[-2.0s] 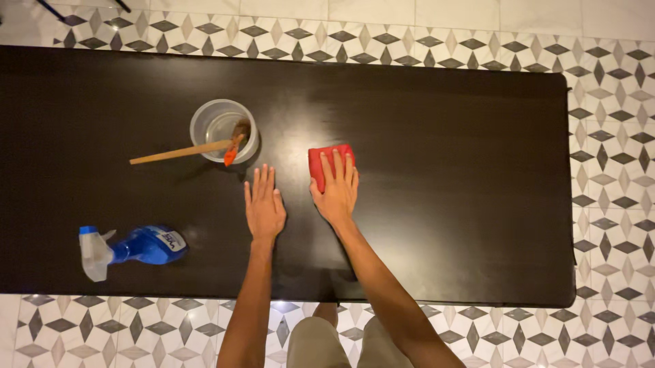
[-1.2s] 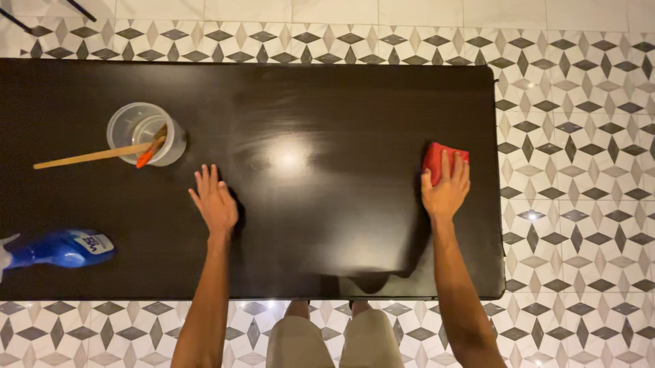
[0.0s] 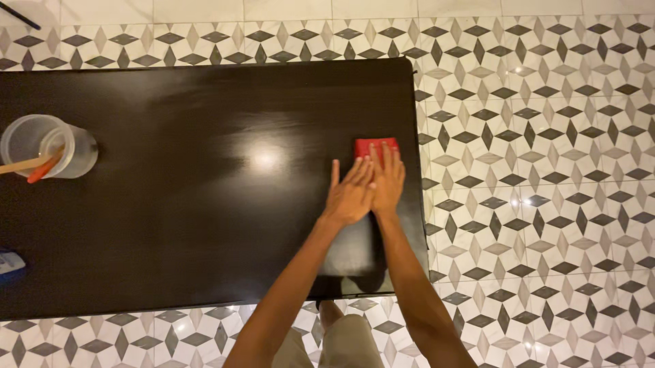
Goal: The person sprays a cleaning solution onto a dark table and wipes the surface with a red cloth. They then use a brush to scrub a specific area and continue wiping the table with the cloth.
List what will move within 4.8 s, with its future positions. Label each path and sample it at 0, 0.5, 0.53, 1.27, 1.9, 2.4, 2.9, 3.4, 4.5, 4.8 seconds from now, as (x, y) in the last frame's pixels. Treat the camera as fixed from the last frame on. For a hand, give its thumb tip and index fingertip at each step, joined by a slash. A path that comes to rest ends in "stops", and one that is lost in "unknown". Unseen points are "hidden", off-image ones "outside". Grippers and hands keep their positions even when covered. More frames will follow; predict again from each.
folded red cloth: (377, 159) (396, 160) (394, 159) (246, 175) (288, 173) (222, 184) (188, 196) (298, 181) (329, 189) (402, 187)
left hand: (372, 185)/(368, 163) (385, 186)/(383, 164) (381, 186)/(380, 163) (234, 204)/(236, 184) (134, 225)/(123, 203) (136, 231)/(123, 207) (131, 232)/(119, 208) (133, 230)/(120, 206) (283, 225)/(285, 199) (322, 234)/(326, 210)
right hand: (367, 170)/(374, 145) (380, 171)/(393, 147) (376, 170)/(389, 146) (243, 192)/(240, 163) (272, 185)/(283, 160) (203, 196)/(213, 169) (176, 210)/(178, 183) (282, 188)/(297, 168) (313, 198)/(325, 174) (384, 193)/(402, 173)

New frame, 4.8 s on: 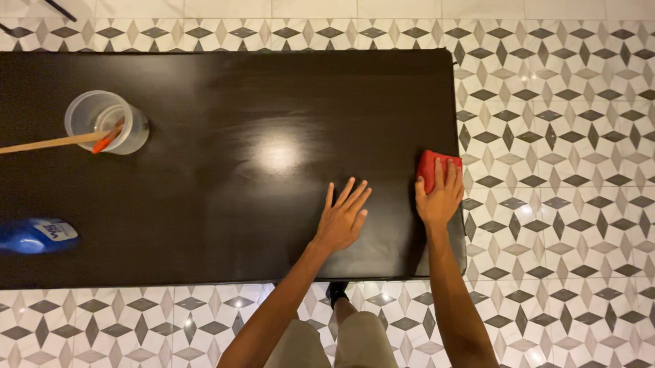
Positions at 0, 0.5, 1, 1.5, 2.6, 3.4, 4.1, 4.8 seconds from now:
folded red cloth: (439, 172) (377, 169) (419, 175) (434, 183) (283, 187) (228, 196) (341, 196) (268, 204)
left hand: (364, 212)/(368, 189) (366, 198)/(361, 176) (415, 202)/(411, 178) (424, 210)/(421, 188) (203, 218)/(193, 194) (180, 227)/(173, 203) (182, 225)/(175, 201) (259, 228)/(251, 206)
right hand: (420, 178)/(439, 158) (360, 180)/(369, 156) (407, 186)/(415, 162) (415, 194)/(430, 170) (268, 200)/(276, 173) (210, 210)/(218, 183) (319, 202)/(337, 183) (262, 221)/(261, 194)

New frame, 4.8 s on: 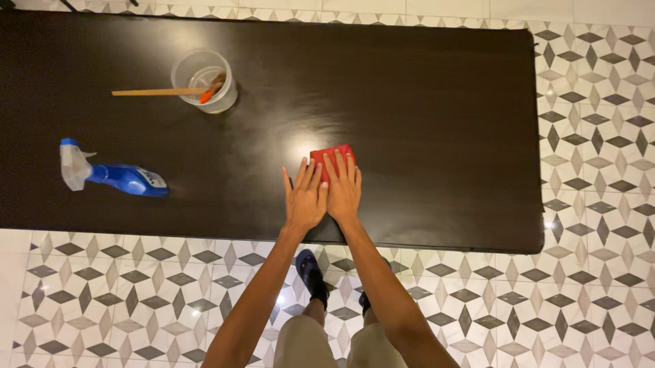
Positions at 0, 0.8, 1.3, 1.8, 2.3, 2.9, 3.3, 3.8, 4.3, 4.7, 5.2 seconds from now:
folded red cloth: (333, 165) (478, 170) (431, 164) (497, 174) (477, 175) (346, 183) (285, 190) (370, 189) (316, 188) (302, 191) (445, 196)
left hand: (324, 185)/(317, 165) (458, 201)/(455, 176) (428, 187)/(419, 164) (495, 201)/(487, 175) (452, 197)/(450, 175) (255, 197)/(249, 179) (237, 206)/(233, 186) (244, 206)/(241, 186) (245, 205)/(242, 187) (238, 205)/(236, 185) (244, 200)/(238, 182)
right hand: (324, 181)/(327, 154) (456, 178)/(478, 157) (419, 178)/(425, 154) (481, 183)/(493, 162) (453, 182)/(473, 162) (325, 195)/(339, 170) (268, 204)/(277, 177) (350, 198)/(366, 176) (294, 197)/(311, 175) (287, 204)/(295, 178) (425, 203)/(443, 184)

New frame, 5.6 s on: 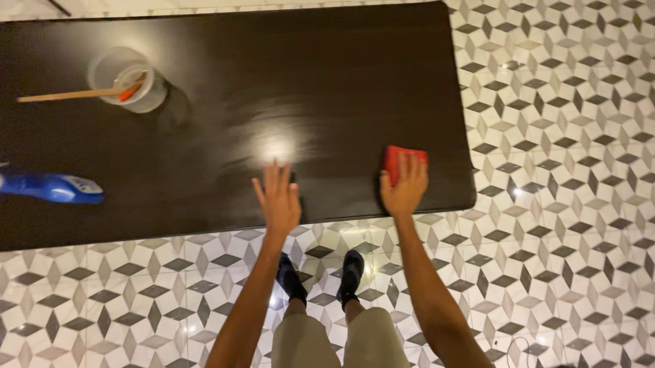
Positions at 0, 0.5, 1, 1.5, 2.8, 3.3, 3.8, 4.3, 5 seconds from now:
folded red cloth: (405, 167) (369, 157) (434, 151) (441, 160) (419, 173) (352, 188) (275, 205) (260, 205) (253, 199)
left hand: (294, 185)/(287, 163) (373, 183)/(360, 162) (440, 177)/(429, 151) (438, 185)/(431, 161) (413, 198)/(409, 179) (340, 213)/(340, 195) (262, 230)/(263, 212) (209, 227)/(196, 205) (213, 211)/(198, 189)
right hand: (384, 173)/(403, 153) (360, 173)/(365, 150) (425, 160)/(433, 140) (426, 168)/(435, 149) (406, 184)/(414, 162) (338, 203)/(345, 175) (264, 220)/(268, 193) (248, 217)/(252, 192) (251, 219)/(241, 194)

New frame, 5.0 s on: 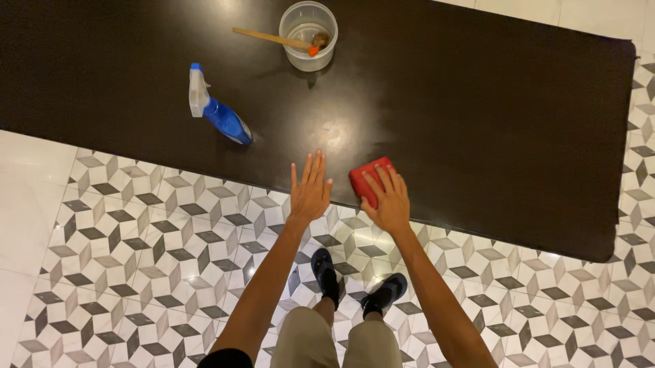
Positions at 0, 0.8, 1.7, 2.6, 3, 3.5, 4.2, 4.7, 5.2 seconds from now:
folded red cloth: (374, 181) (369, 174) (365, 189) (534, 211) (487, 188) (599, 207) (478, 190) (587, 218) (552, 209)
left hand: (329, 181)/(323, 155) (331, 179)/(325, 153) (331, 177)/(324, 152) (322, 167)/(315, 146) (325, 153)/(314, 141) (485, 186)/(483, 164) (503, 212)/(503, 189) (550, 242)/(551, 222) (490, 228)/(493, 210)
right hand: (364, 199)/(366, 173) (363, 194)/(360, 170) (348, 204)/(358, 179) (506, 204)/(537, 198) (468, 198)/(488, 178) (574, 206)/(603, 193) (457, 202)/(469, 183) (565, 222)/(594, 208) (526, 211)/(551, 198)

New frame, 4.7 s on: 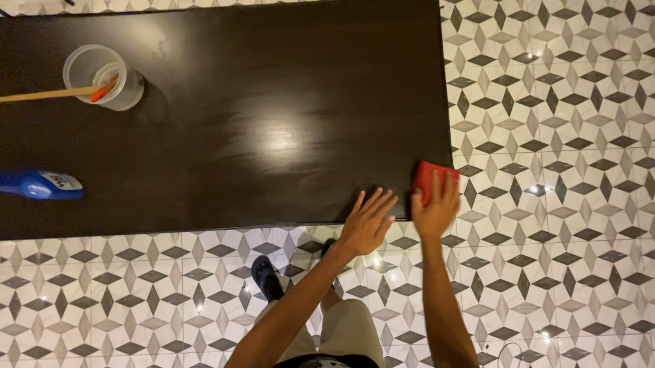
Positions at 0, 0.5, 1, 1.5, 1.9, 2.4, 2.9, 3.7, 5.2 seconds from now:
folded red cloth: (435, 183) (398, 184) (312, 191) (236, 205) (215, 203) (213, 188) (296, 175) (401, 165) (433, 149)
left hand: (391, 219)/(393, 198) (331, 221)/(335, 201) (277, 231)/(276, 205) (222, 240)/(216, 216) (207, 234)/(201, 210) (207, 218)/(198, 194) (291, 204)/(282, 179) (393, 194)/(390, 169) (428, 177)/(424, 153)
right hand: (419, 192)/(437, 172) (377, 191)/(394, 173) (291, 198)/(309, 180) (227, 214)/(234, 194) (207, 213)/(214, 190) (206, 199)/(213, 176) (289, 184)/(295, 162) (387, 175)/(399, 154) (419, 159)/(430, 138)

